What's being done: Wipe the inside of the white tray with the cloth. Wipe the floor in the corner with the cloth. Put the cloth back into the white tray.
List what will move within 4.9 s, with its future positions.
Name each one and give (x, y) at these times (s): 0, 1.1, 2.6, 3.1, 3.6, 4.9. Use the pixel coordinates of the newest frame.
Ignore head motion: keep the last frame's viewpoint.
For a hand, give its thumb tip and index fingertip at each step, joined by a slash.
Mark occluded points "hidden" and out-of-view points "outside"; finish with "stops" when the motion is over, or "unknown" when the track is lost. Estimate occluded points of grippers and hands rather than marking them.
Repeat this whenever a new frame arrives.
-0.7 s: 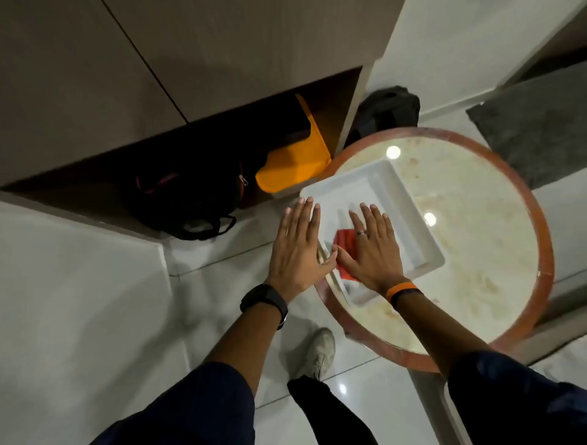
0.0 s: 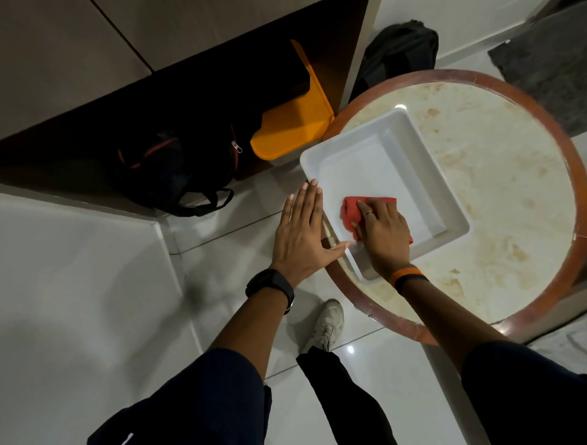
red cloth: (365, 216) (198, 309) (183, 298) (189, 314) (200, 347) (376, 216)
left hand: (348, 239)/(314, 188) (175, 326)/(162, 289) (172, 331)/(168, 294) (179, 348)/(176, 310) (179, 357)/(175, 317) (339, 229)/(316, 183)
right hand: (360, 225)/(367, 202) (196, 306)/(200, 298) (187, 295)/(188, 293) (188, 310)/(193, 306) (201, 343)/(202, 342) (347, 229)/(364, 194)

